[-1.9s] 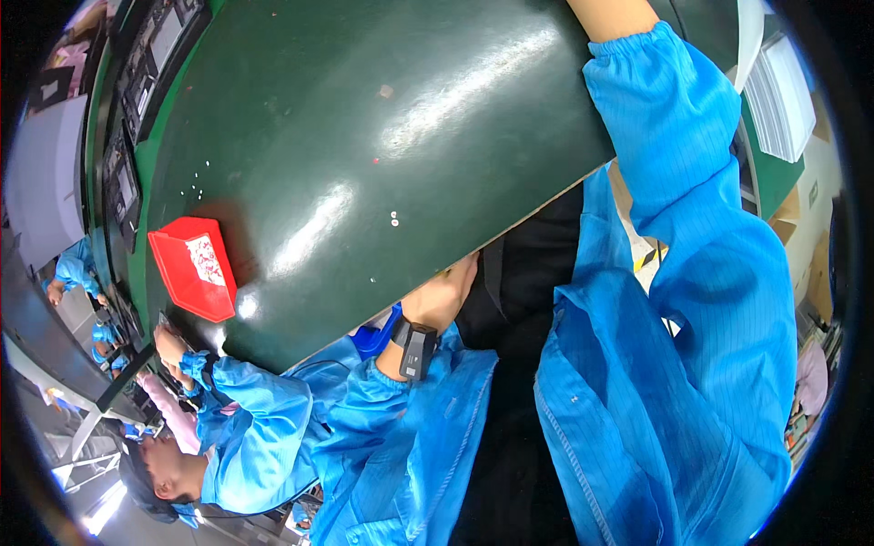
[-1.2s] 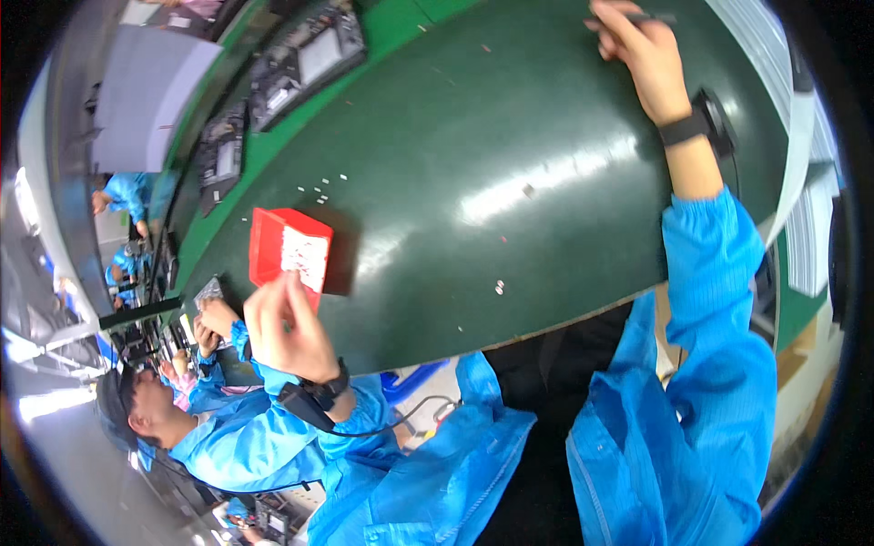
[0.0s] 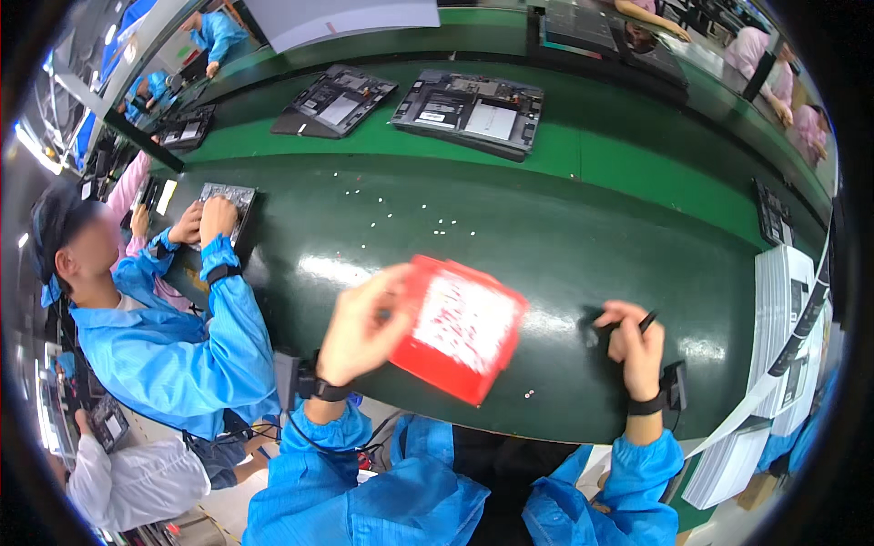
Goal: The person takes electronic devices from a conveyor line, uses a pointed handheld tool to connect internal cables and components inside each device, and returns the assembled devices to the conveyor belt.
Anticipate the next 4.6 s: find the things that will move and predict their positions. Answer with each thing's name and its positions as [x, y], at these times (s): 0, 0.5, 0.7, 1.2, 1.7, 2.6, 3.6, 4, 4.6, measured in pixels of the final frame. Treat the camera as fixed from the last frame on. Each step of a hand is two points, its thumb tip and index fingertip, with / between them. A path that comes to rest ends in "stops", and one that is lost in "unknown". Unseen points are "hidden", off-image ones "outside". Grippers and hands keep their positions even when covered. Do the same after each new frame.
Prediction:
red plastic bin: [456, 328] [550, 407] [575, 407] [586, 407] [593, 406] [569, 438] [534, 443] [547, 464] [534, 442]
black tweezers: [642, 325] [608, 362] [637, 362] [647, 364] [653, 364] [626, 416] [592, 432] [580, 437] [571, 437]
small white scraps: [417, 216] [417, 216] [425, 219] [462, 236] [478, 228] [531, 273] hidden hidden hidden
left hand: [406, 308]/[411, 271] [497, 312]/[508, 268] [359, 181]/[335, 156] [433, 285]/[424, 226] [499, 293]/[476, 233] [522, 324]/[537, 263] [561, 414]/[599, 355] [528, 506]/[584, 450] [544, 378]/[582, 327]
right hand: [622, 318]/[609, 306] [588, 382]/[576, 345] [618, 380]/[599, 347] [631, 380]/[612, 349] [639, 378]/[616, 347] [608, 423]/[608, 385] [568, 432]/[576, 409] [572, 436]/[574, 419] [554, 440]/[564, 418]

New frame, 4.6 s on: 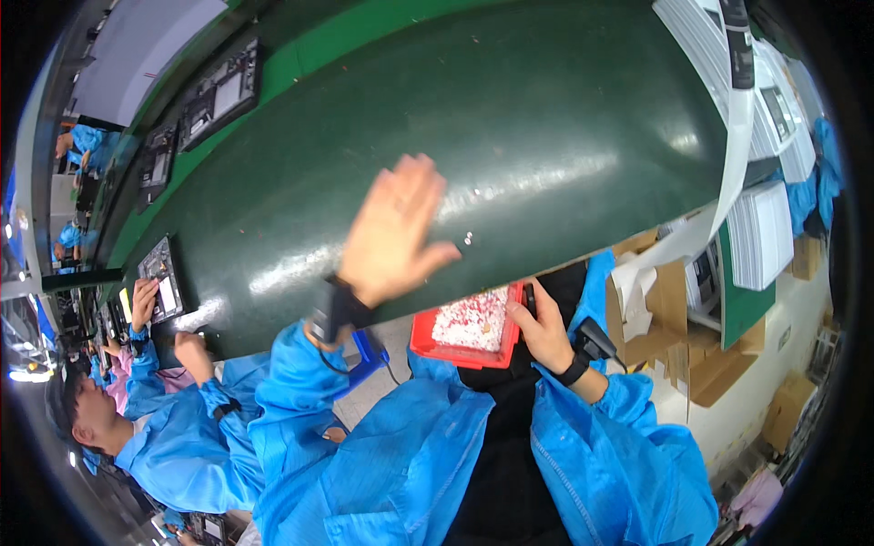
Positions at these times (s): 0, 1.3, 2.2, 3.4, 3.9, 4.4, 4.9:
red plastic bin: [468, 325] [492, 349] [223, 213] [206, 230] stops
black tweezers: [529, 298] [571, 325] [591, 38] hidden outside [651, 118] [691, 215]
black laptop with exposed internals: outside outside outside outside outside [476, 75] [477, 189]
left hand: [441, 251]/[437, 178] [422, 310]/[439, 248] [217, 249]/[219, 243] [525, 13]/outside outside [428, 195]/[427, 191] [502, 165]/[488, 139]
right hand: [509, 309]/[510, 280] [540, 346]/[540, 296] [569, 37]/[561, 40] [625, 0]/outside outside [635, 99]/[621, 116] [710, 200]/[671, 207]

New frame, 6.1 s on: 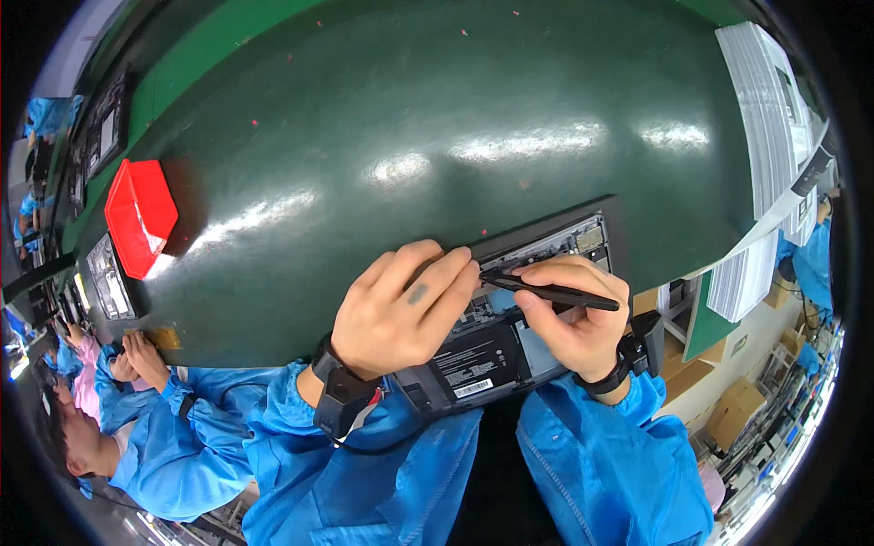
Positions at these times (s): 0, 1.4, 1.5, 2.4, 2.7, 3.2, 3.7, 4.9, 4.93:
red plastic bin: [141, 217] [141, 217] [141, 217] [141, 217] [123, 221] [161, 224] stops
black tweezers: [550, 291] [536, 304] [537, 304] [517, 309] [514, 310] [515, 307] [510, 308] [510, 296] [510, 295]
black laptop with exposed internals: [503, 321] [502, 314] [501, 314] [443, 338] [443, 338] [443, 338] [451, 335] stops
left hand: [458, 287]/[466, 269] [453, 290]/[460, 277] [453, 290]/[458, 278] [103, 267]/[100, 258] [137, 232]/[133, 231] [207, 253]/[177, 230] [410, 307]/[405, 291] stops
right hand: [519, 298]/[527, 274] [504, 308]/[508, 290] [504, 306]/[507, 290] [485, 319]/[497, 300] [476, 319]/[486, 298] [475, 316]/[483, 292] [480, 311]/[490, 293] [476, 299]/[480, 280] [477, 300]/[481, 281]

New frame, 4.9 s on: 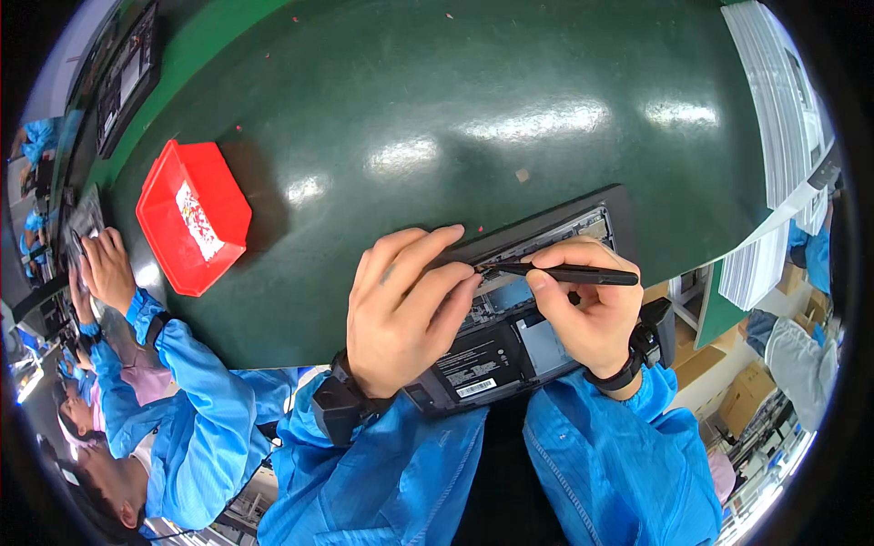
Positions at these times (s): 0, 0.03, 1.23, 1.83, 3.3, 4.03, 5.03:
black tweezers: [565, 273] [565, 273] [561, 273] [559, 271] [564, 275] [707, 140] [689, 42]
black laptop with exposed internals: [508, 314] [508, 313] [508, 311] [507, 314] [498, 324] [536, 311] hidden
left hand: [462, 284]/[461, 270] [462, 284]/[461, 270] [453, 294]/[466, 278] [452, 294]/[475, 275] [449, 306]/[465, 286] [426, 370]/[437, 337] outside
right hand: [532, 278]/[536, 259] [533, 278]/[537, 260] [527, 278]/[530, 258] [528, 276]/[531, 257] [523, 283]/[525, 263] [696, 127]/[670, 111] [681, 25]/[660, 37]

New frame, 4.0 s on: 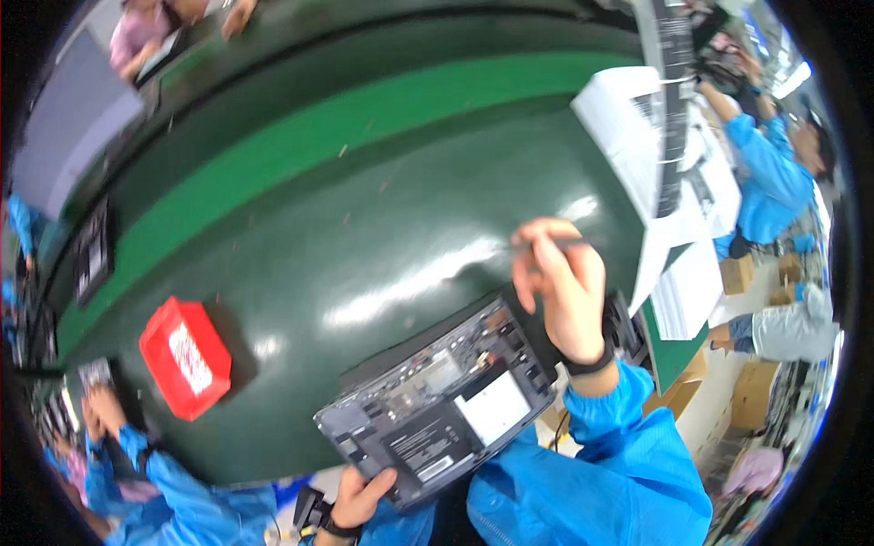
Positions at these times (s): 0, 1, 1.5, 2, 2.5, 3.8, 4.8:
black tweezers: [552, 244] [552, 156] [408, 176] [412, 173] stops
black laptop with exposed internals: [437, 401] outside stops
left hand: [388, 473]/[394, 448] [344, 157]/[343, 137] [394, 186]/[403, 170] [397, 190]/[410, 172] stops
right hand: [537, 241]/[519, 237] [540, 146]/[528, 164] [387, 184]/[388, 181] [395, 176]/[396, 182] [396, 177]/[395, 184] [398, 178]/[400, 190] [398, 181]/[395, 182]

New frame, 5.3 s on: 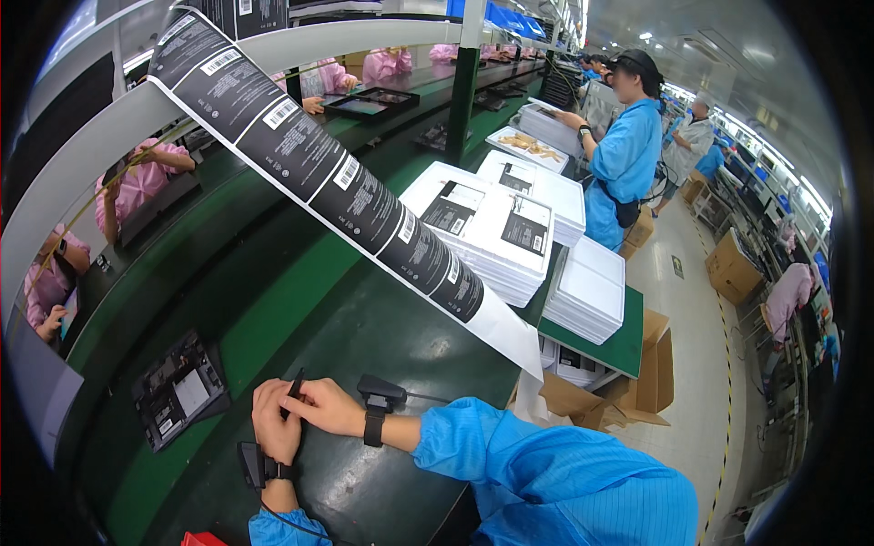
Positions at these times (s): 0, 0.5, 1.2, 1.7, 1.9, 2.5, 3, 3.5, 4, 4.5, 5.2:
black tweezers: [294, 386] [294, 388] [304, 363] [282, 383] [282, 371] [285, 361] [284, 364] [286, 374] [294, 374] stops
left hand: [294, 403]/[293, 388] [292, 404]/[294, 388] [291, 395]/[288, 388] [277, 389]/[277, 389] [275, 390]/[278, 393] [282, 389]/[282, 396] stops
right hand: [283, 399]/[287, 401] [283, 400]/[288, 401] [293, 378]/[293, 369] [289, 383]/[291, 375] [288, 390]/[289, 382] stops

